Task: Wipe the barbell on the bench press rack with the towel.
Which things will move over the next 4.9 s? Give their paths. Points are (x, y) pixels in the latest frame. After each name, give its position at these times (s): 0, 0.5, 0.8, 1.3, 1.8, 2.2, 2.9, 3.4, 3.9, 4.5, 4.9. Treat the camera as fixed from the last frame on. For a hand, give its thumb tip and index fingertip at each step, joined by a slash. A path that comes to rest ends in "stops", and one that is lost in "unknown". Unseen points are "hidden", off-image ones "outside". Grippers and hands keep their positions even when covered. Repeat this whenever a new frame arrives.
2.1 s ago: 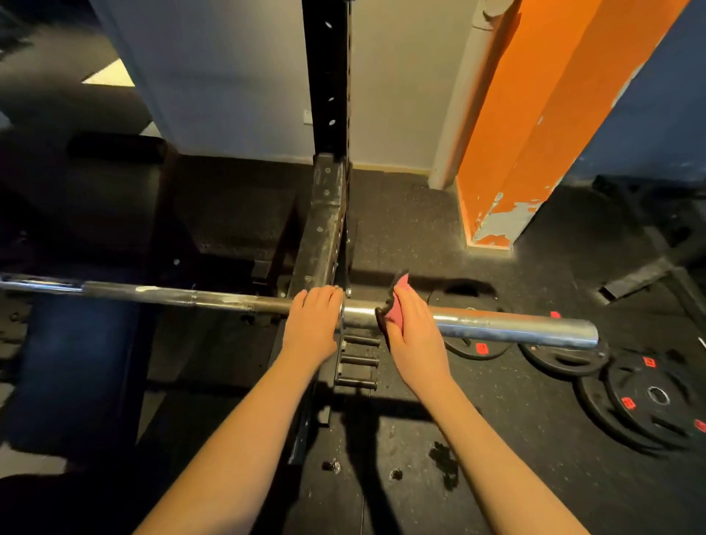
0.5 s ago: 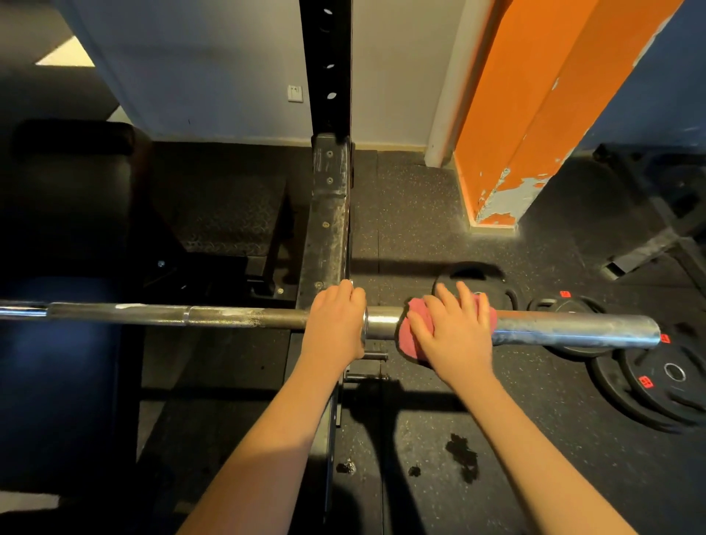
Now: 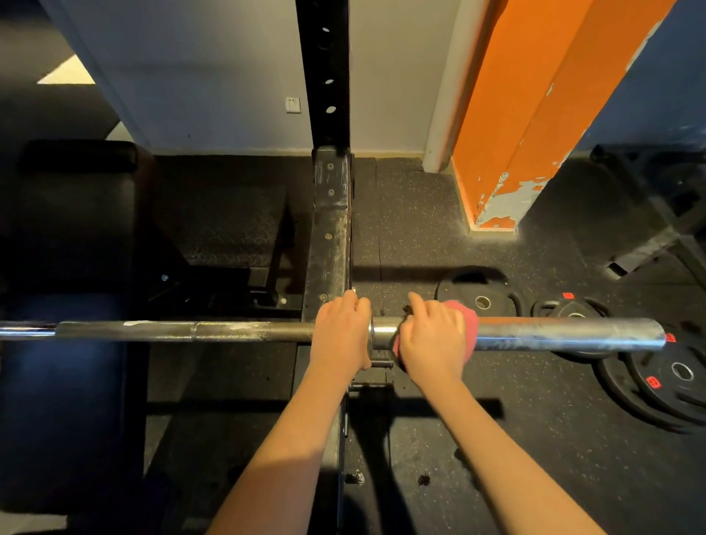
pink and grey towel: (450, 329) (435, 326) (464, 332) (491, 325) (466, 324) (437, 315) (441, 308) (473, 302) (486, 306) (485, 315) (468, 323)
long steel barbell: (276, 331) (275, 331) (276, 329) (274, 329) (274, 326) (276, 317) (285, 302) (286, 301) (288, 303) (289, 311) (287, 319)
left hand: (369, 352)/(367, 311) (370, 347)/(368, 310) (365, 354)/(365, 309) (365, 351)/(369, 302) (365, 346)/(362, 301) (352, 333)/(359, 322) (356, 269)/(358, 278) (359, 268)/(357, 290) (361, 276)/(359, 300) (377, 279)/(368, 299) (397, 293)/(380, 318)
right hand: (410, 315)/(411, 305) (391, 311)/(393, 326) (438, 320)/(436, 327) (458, 317)/(453, 326) (428, 316)/(425, 316) (426, 295)/(426, 304) (416, 303)/(417, 307) (447, 302)/(442, 302) (451, 304)/(444, 306) (459, 325)/(456, 307) (452, 325)/(453, 325)

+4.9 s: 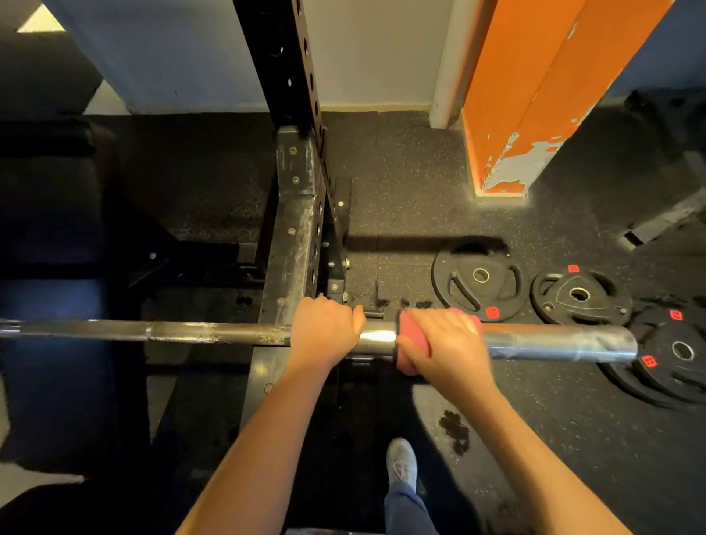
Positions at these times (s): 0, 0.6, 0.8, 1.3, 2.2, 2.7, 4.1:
pink and grey towel: (425, 336) (482, 339) (479, 342) (513, 350) (485, 366) (521, 375) (566, 408)
long steel barbell: (234, 333) (232, 342) (233, 341) (237, 349) (231, 366) (232, 374) (226, 400)
left hand: (353, 302)/(336, 326) (347, 319)/(338, 343) (376, 307)/(369, 315) (359, 335)/(365, 347) (416, 375)/(396, 343) (418, 388)/(397, 353) (453, 427)/(435, 381)
right hand: (406, 340)/(410, 336) (438, 347)/(442, 325) (455, 355)/(456, 327) (495, 347)/(496, 330) (447, 377)/(443, 354) (495, 385)/(495, 353) (541, 408)/(541, 386)

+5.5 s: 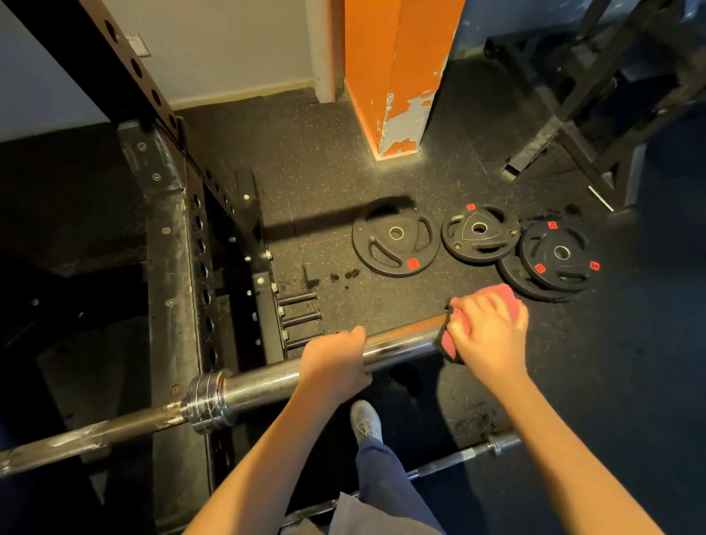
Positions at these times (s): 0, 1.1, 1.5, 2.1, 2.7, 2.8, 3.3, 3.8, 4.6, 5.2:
pink and grey towel: (479, 317) (489, 323) (480, 333) (455, 335) (432, 367) (431, 366) (449, 354) (471, 348) (450, 368) (373, 410)
long steel barbell: (127, 427) (128, 441) (129, 451) (125, 462) (123, 462) (123, 461) (126, 455) (128, 456) (120, 471) (95, 501)
left hand: (369, 362)/(360, 335) (367, 372)/(355, 349) (367, 386)/(351, 351) (360, 387)/(349, 363) (363, 390)/(349, 362) (366, 393)/(350, 361) (355, 394)/(342, 366) (354, 393)/(338, 368) (334, 407)/(320, 381) (287, 461)/(263, 433)
right hand: (457, 318)/(454, 316) (453, 323)/(458, 333) (437, 342)/(437, 339) (474, 297)/(459, 297) (434, 361)/(438, 333) (413, 348)/(415, 343) (440, 332)/(445, 335) (473, 320)/(464, 319) (445, 347)/(440, 350) (340, 403)/(342, 402)

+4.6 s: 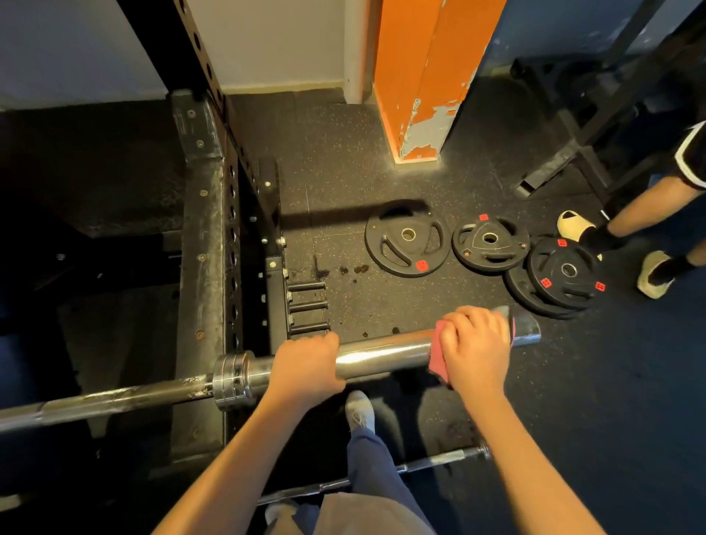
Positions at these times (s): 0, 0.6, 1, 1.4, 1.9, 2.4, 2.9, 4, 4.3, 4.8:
pink and grey towel: (458, 343) (383, 372) (377, 381) (411, 378) (461, 368) (400, 375) (325, 394) (223, 405) (240, 407) (223, 402)
long steel barbell: (149, 395) (124, 418) (128, 424) (120, 424) (120, 422) (115, 427) (104, 435) (32, 459) (28, 452) (4, 450)
left hand: (345, 368)/(334, 344) (297, 412)/(277, 384) (303, 402)/(285, 368) (298, 401)/(286, 371) (299, 403)/(288, 373) (292, 417)/(286, 360) (261, 438)/(251, 375) (195, 423)/(197, 399) (195, 418)/(193, 399) (163, 439)/(148, 412)
right hand: (455, 322)/(450, 327) (353, 362)/(354, 363) (354, 368)/(355, 365) (393, 361)/(395, 355) (459, 338)/(455, 342) (377, 354)/(377, 360) (293, 379)/(303, 386) (203, 380)/(214, 388) (205, 393)/(219, 391) (169, 405)/(191, 405)

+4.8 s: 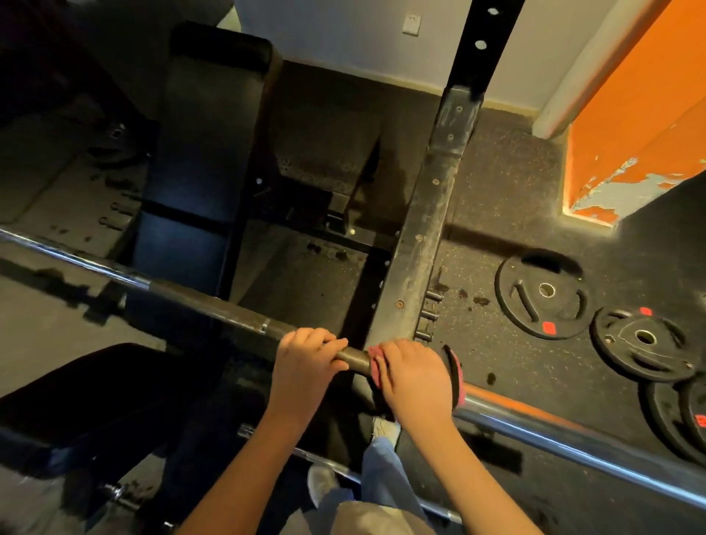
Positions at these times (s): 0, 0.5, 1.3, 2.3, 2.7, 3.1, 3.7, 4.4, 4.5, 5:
pink and grey towel: (417, 374) (405, 374) (374, 375) (319, 351) (316, 361) (307, 360) (303, 354) (294, 358) (279, 348) (254, 339)
long steel barbell: (248, 320) (211, 319) (194, 316) (190, 312) (188, 313) (182, 313) (176, 316) (183, 320) stops
left hand: (343, 374)/(343, 346) (284, 357)/(280, 337) (283, 353)/(271, 333) (283, 363)/(272, 334) (284, 366)/(272, 336) (270, 363)/(270, 334) (267, 367)/(266, 339) (192, 341)/(174, 304) (190, 337)/(180, 303) (192, 335)/(187, 307)
right hand: (377, 352)/(382, 359) (372, 408)/(363, 375) (376, 371)/(373, 356) (292, 354)/(302, 335) (298, 377)/(299, 342) (298, 358)/(303, 340) (293, 332)/(305, 334) (288, 365)/(298, 337) (265, 344)/(280, 326) (240, 336)/(256, 323)

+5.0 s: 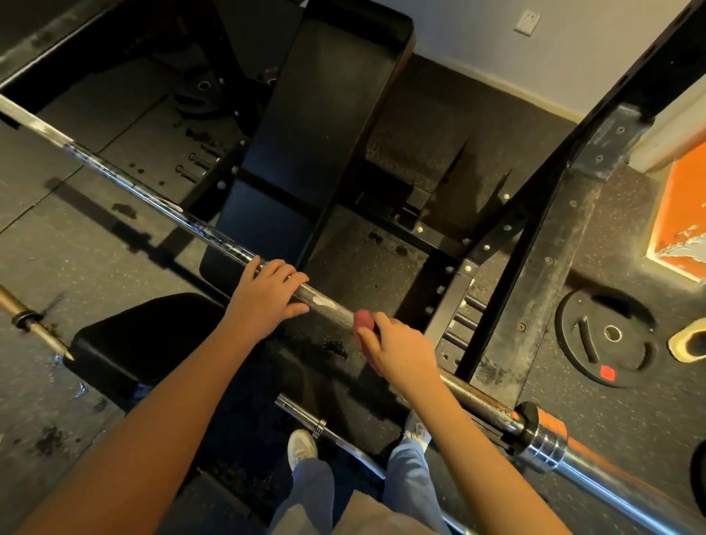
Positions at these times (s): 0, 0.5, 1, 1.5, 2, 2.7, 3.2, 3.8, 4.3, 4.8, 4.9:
pink and grey towel: (368, 329) (382, 343) (384, 343) (387, 337) (364, 321) (313, 300) (330, 320) (329, 313) (335, 272) (306, 293) (322, 301)
long steel barbell: (298, 291) (294, 287) (294, 288) (293, 287) (282, 280) (234, 247) (231, 246) stops
left hand: (301, 310)/(299, 280) (303, 309)/(297, 285) (302, 310)/(296, 284) (304, 309)/(297, 285) (303, 313)/(295, 288) (288, 287)/(288, 270) (290, 283)/(291, 263) (283, 295)/(277, 275) (288, 285)/(287, 265) stops
right hand: (359, 324)/(369, 312) (370, 321)/(368, 310) (377, 318)/(379, 322) (371, 325)/(382, 315) (353, 306)/(357, 301) (308, 291)/(311, 273) (314, 266)/(310, 286) (324, 309)/(329, 298) (351, 233)/(342, 236) (297, 269)/(304, 266) (317, 290)/(324, 278)

